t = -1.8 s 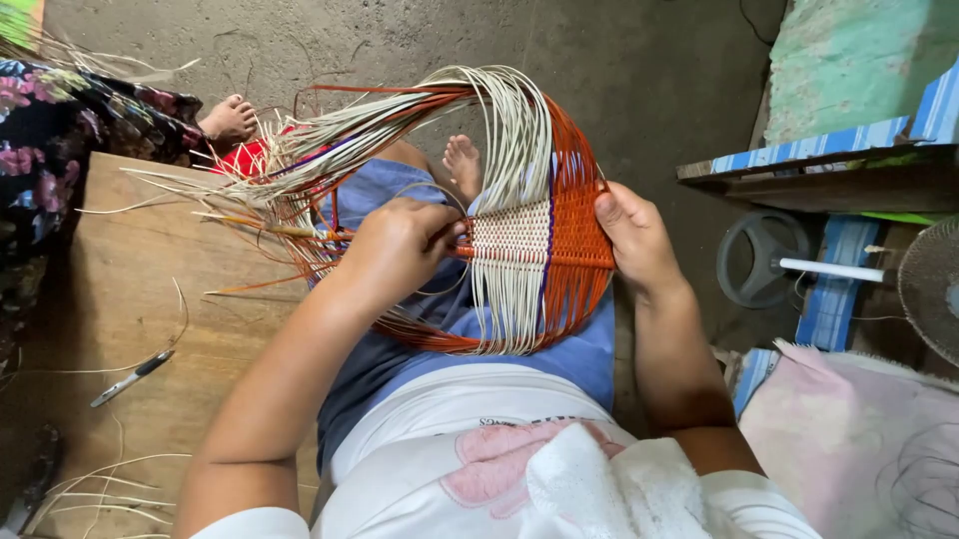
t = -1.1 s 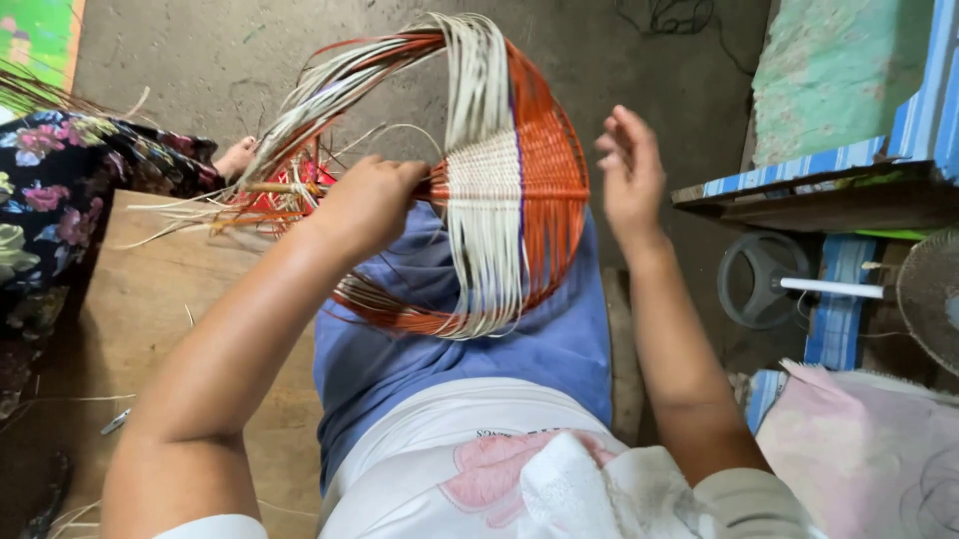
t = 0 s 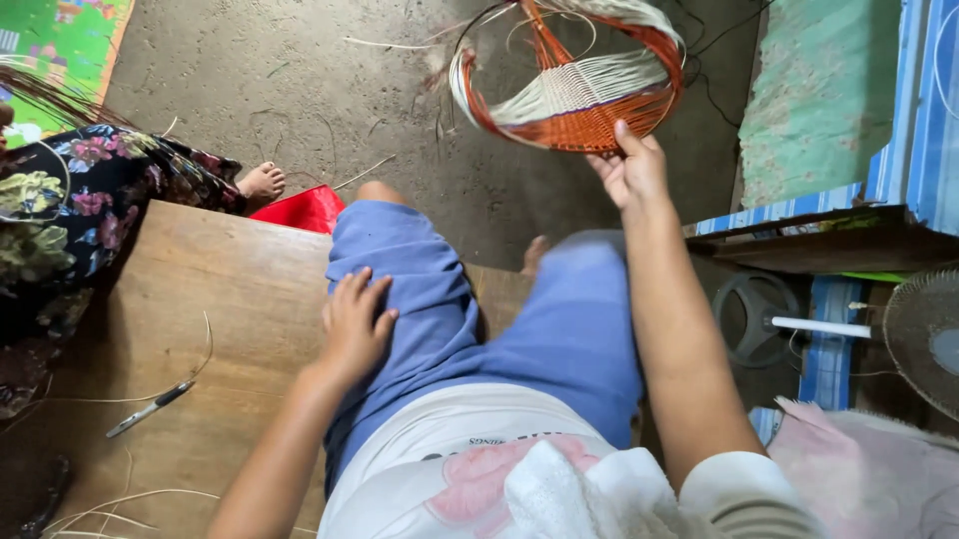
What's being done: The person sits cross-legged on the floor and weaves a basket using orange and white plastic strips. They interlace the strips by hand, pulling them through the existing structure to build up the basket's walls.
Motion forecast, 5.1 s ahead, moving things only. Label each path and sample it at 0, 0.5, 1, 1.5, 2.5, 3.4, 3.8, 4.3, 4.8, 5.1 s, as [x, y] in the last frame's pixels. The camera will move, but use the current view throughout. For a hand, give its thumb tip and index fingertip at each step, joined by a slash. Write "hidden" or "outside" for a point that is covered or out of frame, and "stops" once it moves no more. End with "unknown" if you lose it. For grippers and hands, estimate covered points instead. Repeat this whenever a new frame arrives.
orange and white partly woven basket: [581, 93] [539, 73] [405, 166] [419, 250] [457, 248] [462, 272] [472, 278] [468, 275] [474, 290] [470, 284]
left hand: [394, 314]/[387, 280] [325, 331]/[329, 348] [49, 375]/[99, 416] [112, 327]/[138, 345] [412, 259]/[407, 263] [427, 216]/[429, 218] [453, 252]/[448, 204] [485, 237]/[477, 212] [355, 107]/[375, 41] [468, 265]/[450, 249]
right hand: [618, 120]/[619, 123] [581, 99]/[576, 97] [448, 197]/[450, 188] [460, 269]/[456, 251] [499, 275]/[510, 248] [455, 217]/[431, 188] [487, 220]/[476, 215] [473, 228]/[493, 181] [560, 179]/[554, 187] [544, 176]/[577, 188]

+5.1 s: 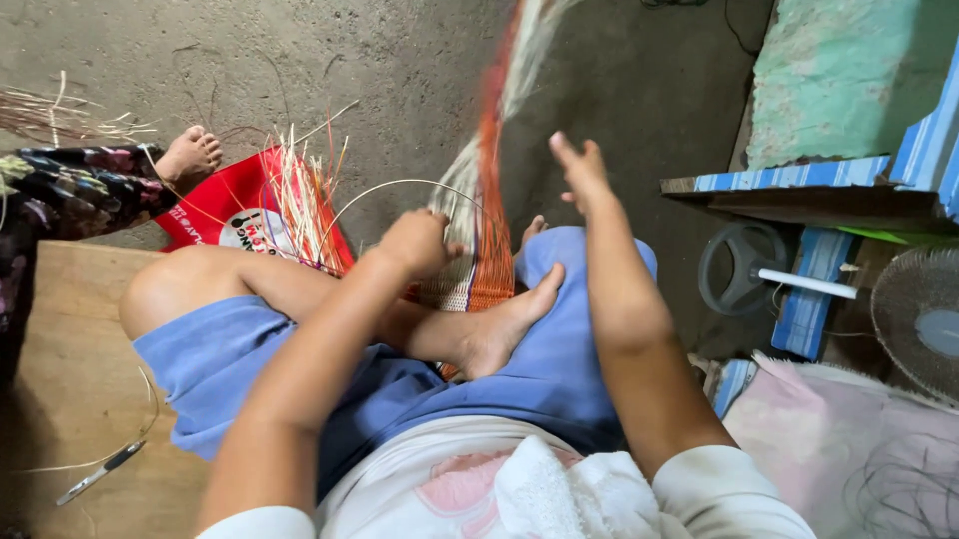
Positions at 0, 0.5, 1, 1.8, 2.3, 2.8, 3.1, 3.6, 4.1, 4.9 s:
orange and white partly woven basket: [468, 269] [470, 276] [474, 279] [487, 264] [467, 263] [471, 256] [468, 256] [466, 243] [463, 250] [457, 253]
left hand: [465, 250]/[442, 228] [493, 211]/[442, 222] [481, 242]/[471, 228] [506, 274]/[459, 198] [511, 141]/[506, 130] [439, 88]/[424, 59] [413, 252]/[413, 250] [438, 262]/[435, 254] stops
right hand: [551, 132]/[587, 142] [483, 196]/[482, 226] [506, 204]/[505, 237] [576, 30]/[580, 17] [504, 245]/[508, 237] [496, 115]/[503, 123] [531, 183]/[535, 175] [450, 243]/[450, 243] [441, 239]/[448, 244] [436, 252]/[441, 253]

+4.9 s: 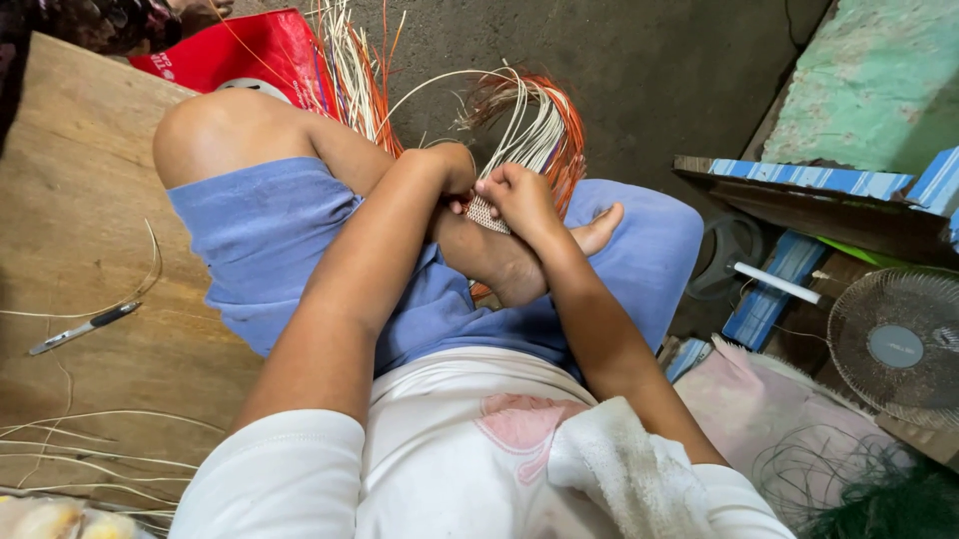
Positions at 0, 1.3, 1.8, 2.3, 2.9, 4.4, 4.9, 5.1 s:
left hand: [469, 198]/[460, 197] [470, 204]/[470, 197] [471, 198]/[470, 193] [488, 211]/[464, 195] stops
right hand: [477, 189]/[482, 191] [484, 180]/[491, 180] [481, 222]/[489, 221] [537, 150]/[539, 151] [513, 191]/[510, 186] [502, 193]/[500, 187] [489, 166]/[506, 174] [499, 184]/[508, 189]

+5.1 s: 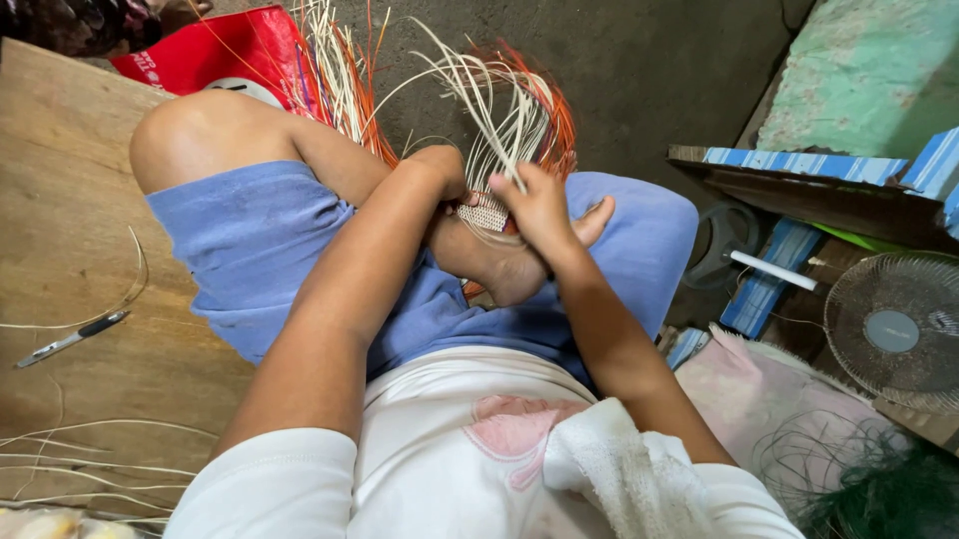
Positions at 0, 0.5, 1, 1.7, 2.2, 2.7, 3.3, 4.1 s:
orange and white partly woven basket: [489, 198] [490, 197] [488, 199] [493, 190] [500, 181] [506, 191] [497, 197] [499, 195]
left hand: [481, 207]/[457, 196] [477, 201]/[459, 201] [473, 195]/[458, 196] [466, 188]/[453, 176] [485, 191]/[507, 161] [466, 220]/[501, 214] [470, 230]/[494, 231] [472, 232]/[492, 231]
right hand: [490, 179]/[499, 184] [498, 166]/[491, 171] [481, 184]/[487, 182] [480, 216]/[490, 214] [497, 209]/[501, 202] [557, 162]/[552, 163] [520, 188]/[514, 192] [516, 185]/[516, 189]

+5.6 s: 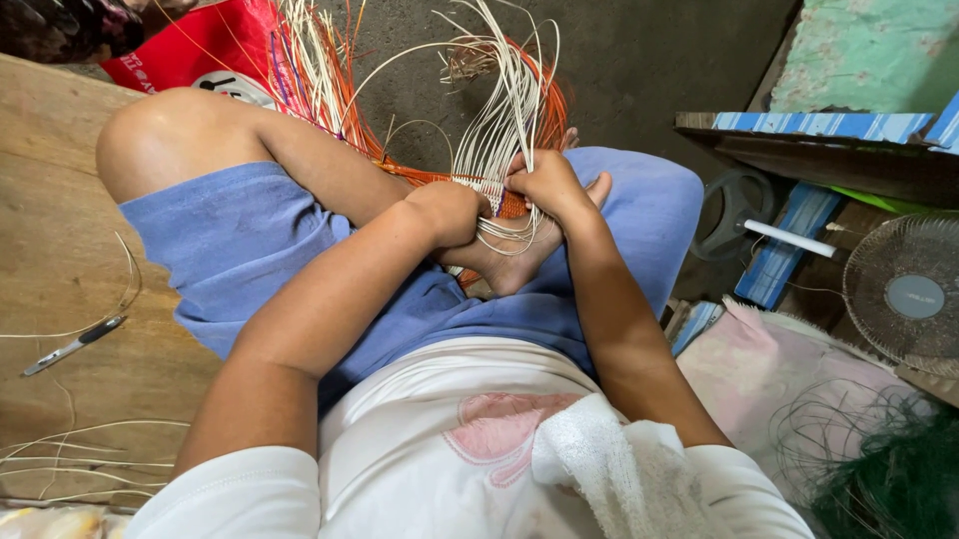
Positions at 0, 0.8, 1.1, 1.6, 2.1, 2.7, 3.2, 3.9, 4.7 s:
left hand: [469, 220]/[490, 221] [469, 221]/[490, 222] [469, 220]/[491, 222] [470, 221]/[492, 223] [470, 221]/[492, 222] [465, 223]/[481, 217] [465, 225]/[476, 220] [497, 174]/[511, 174] [499, 158]/[487, 148]
right hand: [510, 183]/[508, 173] [500, 167]/[507, 175] [506, 173]/[511, 175] [508, 175]/[505, 169] [483, 181]/[495, 174] [484, 180]/[500, 174] [486, 173]/[498, 163] [516, 208]/[506, 215] [520, 214]/[511, 222]

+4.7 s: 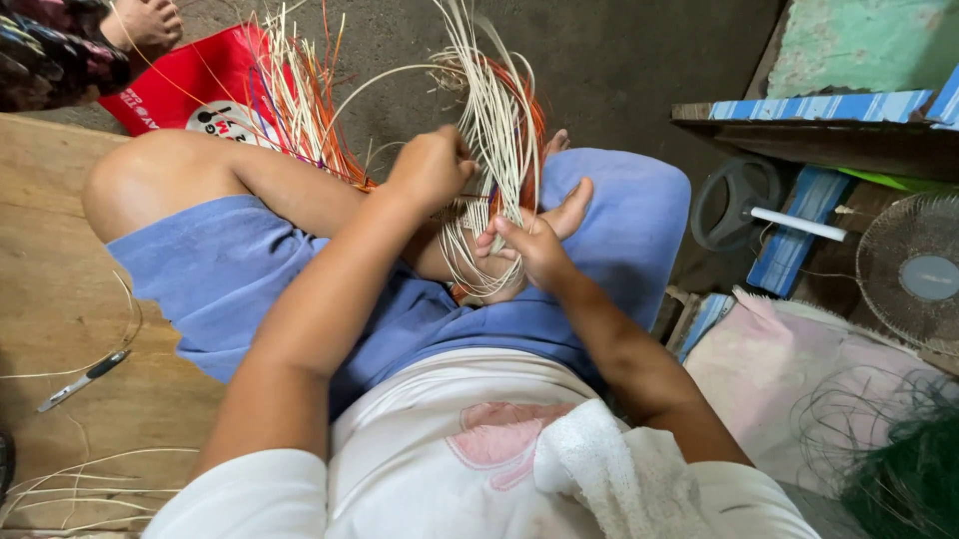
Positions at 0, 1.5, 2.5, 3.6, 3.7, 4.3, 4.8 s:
left hand: [474, 165]/[461, 156] [473, 215]/[476, 167] [470, 217]/[476, 166] [469, 218]/[476, 166] [470, 218]/[476, 165] [469, 225]/[493, 166] [463, 209]/[473, 194]
right hand: [497, 220]/[489, 228] [511, 186]/[520, 206] [506, 189]/[508, 198] [491, 193]/[503, 200] [489, 192]/[501, 197] [496, 180]/[505, 177] [488, 184]/[499, 176]

